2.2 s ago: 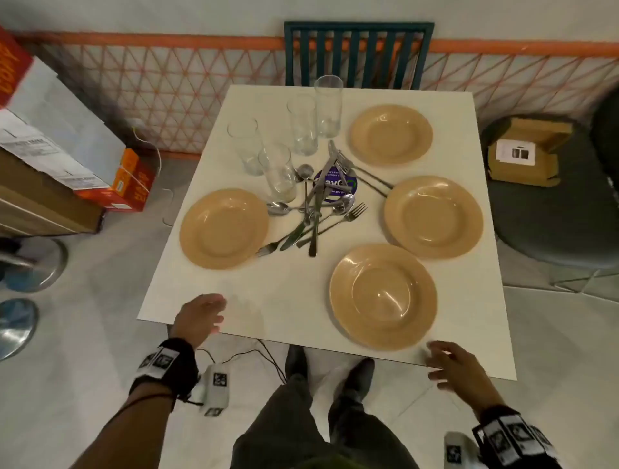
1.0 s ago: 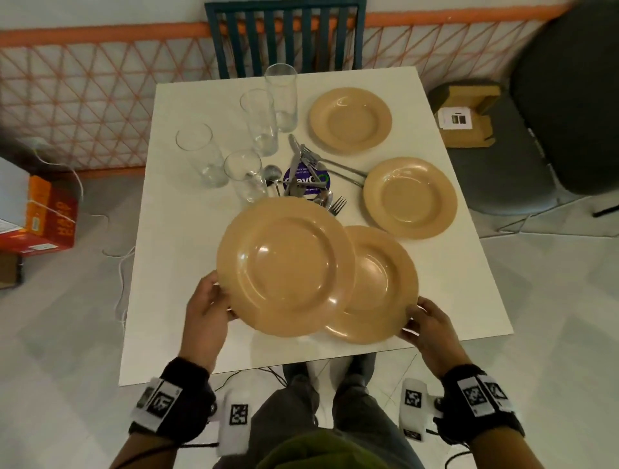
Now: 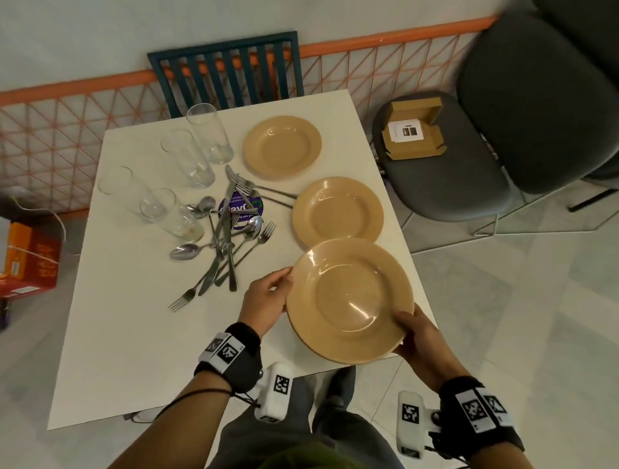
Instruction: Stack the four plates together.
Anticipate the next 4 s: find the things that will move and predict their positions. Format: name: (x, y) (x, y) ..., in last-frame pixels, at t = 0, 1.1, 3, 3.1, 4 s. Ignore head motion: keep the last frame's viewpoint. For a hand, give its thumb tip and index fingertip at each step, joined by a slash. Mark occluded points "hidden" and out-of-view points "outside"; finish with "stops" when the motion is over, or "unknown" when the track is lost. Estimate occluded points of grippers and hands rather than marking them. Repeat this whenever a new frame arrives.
tan plate: (349, 300) (404, 208) hidden hidden hidden
tan plate: (338, 213) (263, 212) hidden (365, 208) hidden
tan plate: (282, 146) (282, 146) (283, 145) (291, 146) (342, 276)
left hand: (290, 277)/(295, 267) (211, 209)/(217, 194) (257, 164)/(257, 159) (258, 168)/(260, 158) (297, 256)/(297, 231)
right hand: (395, 311)/(387, 298) (438, 232)/(443, 213) unknown

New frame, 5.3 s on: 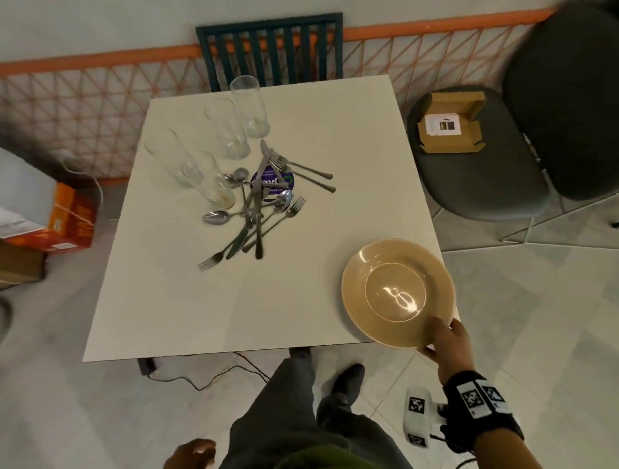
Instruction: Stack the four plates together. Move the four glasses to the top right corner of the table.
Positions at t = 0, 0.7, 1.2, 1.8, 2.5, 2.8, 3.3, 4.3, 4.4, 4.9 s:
tall clear glass: (174, 159) (174, 159) (174, 159) (177, 158) (257, 121) (325, 78) (349, 62) (354, 71) stops
tall clear glass: (212, 181) (212, 181) (212, 181) (212, 181) (320, 103) (369, 79) (382, 59) (383, 67) stops
left hand: (211, 453)/(217, 453) (181, 284)/(186, 289) (168, 178)/(149, 170) (186, 164)/(166, 146) (268, 125)/(251, 102) (335, 81)/(317, 61) (360, 68)/(342, 53) (315, 130)/(313, 124) (281, 147)/(279, 142) (244, 125)/(212, 112)
right hand: (432, 323)/(430, 315) (425, 294)/(458, 295) (212, 204)/(232, 176) (194, 195)/(212, 166) (299, 115)/(319, 89) (352, 86)/(372, 66) (370, 62)/(388, 48) (341, 109)/(358, 98) (313, 113)/(327, 97) (245, 114)/(257, 87)

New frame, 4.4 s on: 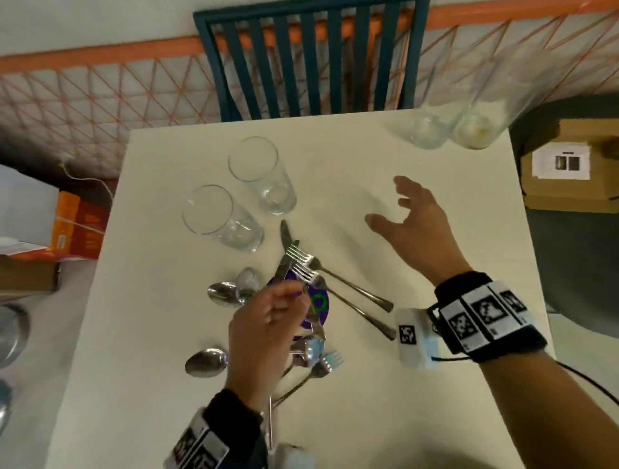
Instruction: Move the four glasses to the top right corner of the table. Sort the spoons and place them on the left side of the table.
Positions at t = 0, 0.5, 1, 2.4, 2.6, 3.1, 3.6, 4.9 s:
tall clear glass: (223, 219) (226, 212) (264, 170) (440, 146) stops
tall clear glass: (262, 176) (269, 169) (355, 146) (506, 144) stops
metal spoon: (249, 288) (249, 288) (249, 288) (249, 288) (249, 288) (249, 288) (249, 288) (297, 358)
metal spoon: (218, 362) (218, 362) (218, 362) (218, 362) (218, 362) (218, 362) (218, 362) (244, 363)
left hand: (309, 299)/(305, 288) (248, 231)/(199, 201) (284, 198)/(234, 145) (444, 179)/(404, 142) (412, 246)/(401, 221) (266, 409)/(268, 400) outside (225, 378)/(234, 363)
right hand: (370, 214)/(397, 176) (253, 201)/(276, 148) (322, 182)/(366, 124) (489, 179)/(554, 139) (488, 224)/(527, 198) (334, 360)/(338, 339) (296, 360)/(304, 329) (275, 403)/(273, 399)

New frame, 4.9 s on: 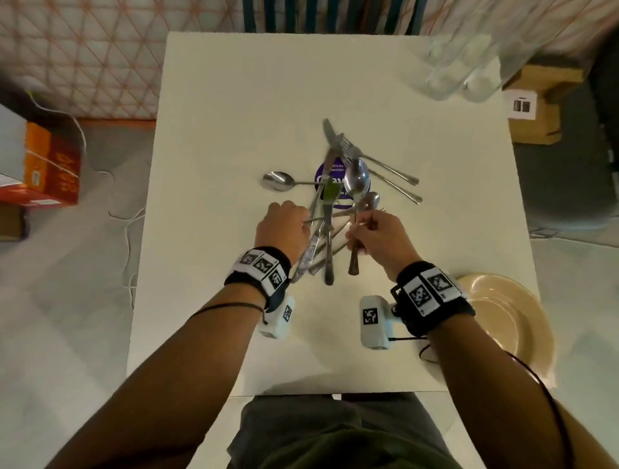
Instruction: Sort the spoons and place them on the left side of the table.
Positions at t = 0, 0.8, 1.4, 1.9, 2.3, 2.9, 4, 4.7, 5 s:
metal spoon: (355, 213) (381, 238) (374, 277) (391, 265) (407, 260) (392, 236) (395, 251) (379, 247) hidden
metal spoon: (311, 220) (262, 233) (376, 262) (405, 270) (419, 265) (402, 240) (396, 250) (383, 248) hidden
metal spoon: (346, 223) (346, 223) (346, 223) (346, 223) (351, 223) (355, 195) (392, 255) (381, 250) hidden
metal spoon: (307, 183) (307, 183) (307, 183) (307, 183) (307, 183) (307, 183) (310, 182) (359, 222) (368, 268)
left hand: (306, 222)/(308, 217) (249, 242)/(248, 238) (359, 244)/(366, 246) (368, 231)/(368, 226) (349, 225)/(342, 230) (363, 205)/(359, 197) (299, 181)/(303, 175) (343, 212)/(353, 211) (351, 259)/(372, 256)
right hand: (354, 228)/(351, 226) (389, 253)/(380, 243) (380, 246)/(363, 259) (404, 275)/(388, 266) (417, 269)/(404, 260) (402, 246)/(388, 236) (397, 245)/(383, 245) (379, 240)/(367, 241) (368, 259)/(353, 265)

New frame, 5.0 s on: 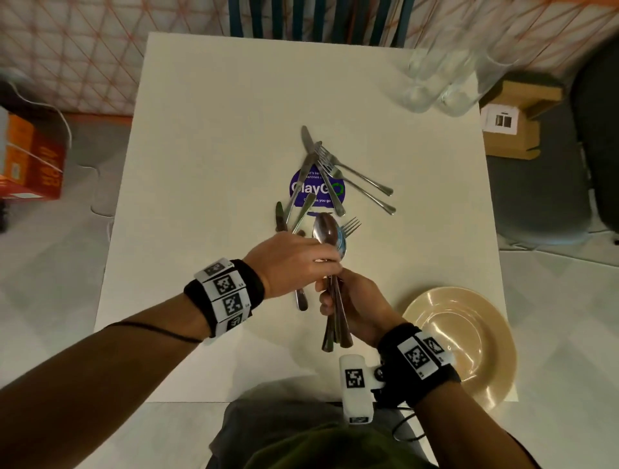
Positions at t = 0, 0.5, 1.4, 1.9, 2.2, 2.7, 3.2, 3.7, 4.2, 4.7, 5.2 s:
metal spoon: (334, 278) (325, 309) (297, 306) (302, 315) (310, 335) (318, 362) (316, 373) (279, 376) (194, 356) (124, 330) (118, 328)
left hand: (315, 268)/(335, 266) (314, 302)/(330, 293) (301, 287)/(302, 289) (305, 298)/(304, 294) (312, 317)/(309, 312) (320, 347)/(314, 337) (313, 358)/(306, 340) (279, 360)/(283, 355) (198, 341)/(202, 343) (131, 327)/(134, 334) (121, 328)/(123, 343)
right hand: (332, 269)/(316, 275) (323, 311)/(317, 308) (302, 302)/(280, 287) (308, 316)/(292, 306) (315, 339)/(300, 323) (319, 366)/(306, 356) (316, 375)/(303, 365) (277, 379)/(263, 371) (207, 378)/(203, 384) (284, 374)/(286, 379) (356, 442)/(349, 446)

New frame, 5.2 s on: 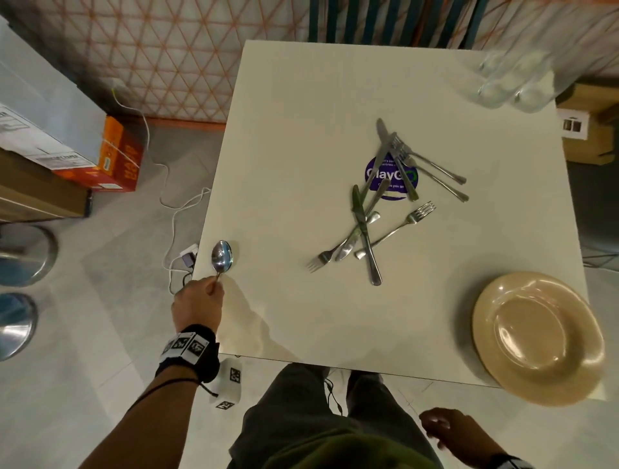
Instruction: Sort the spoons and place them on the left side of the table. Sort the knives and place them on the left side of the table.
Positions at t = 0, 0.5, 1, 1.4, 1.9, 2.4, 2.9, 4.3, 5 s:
metal table knife: (366, 235) (366, 235) (366, 235) (366, 235) (366, 235) (367, 235) (428, 232) (437, 233) (456, 249)
metal table knife: (374, 172) (374, 172) (374, 172) (374, 172) (374, 172) (374, 172) (374, 172) (353, 179) (445, 250)
left hand: (217, 283)/(218, 296) (213, 290)/(214, 296) (212, 292)/(214, 292) (217, 291)/(207, 284) (369, 245)/(359, 245) (379, 247)/(358, 246) (429, 253)/(423, 247) (362, 190)/(352, 183) (444, 210)/(443, 211)
right hand: (425, 420)/(417, 424) (438, 410)/(429, 411) (455, 417)/(445, 413) (458, 413)/(449, 410) (475, 415)/(470, 430) (508, 401)/(508, 422) (443, 247)/(427, 251) (429, 243)/(415, 239) (447, 254)/(433, 252)

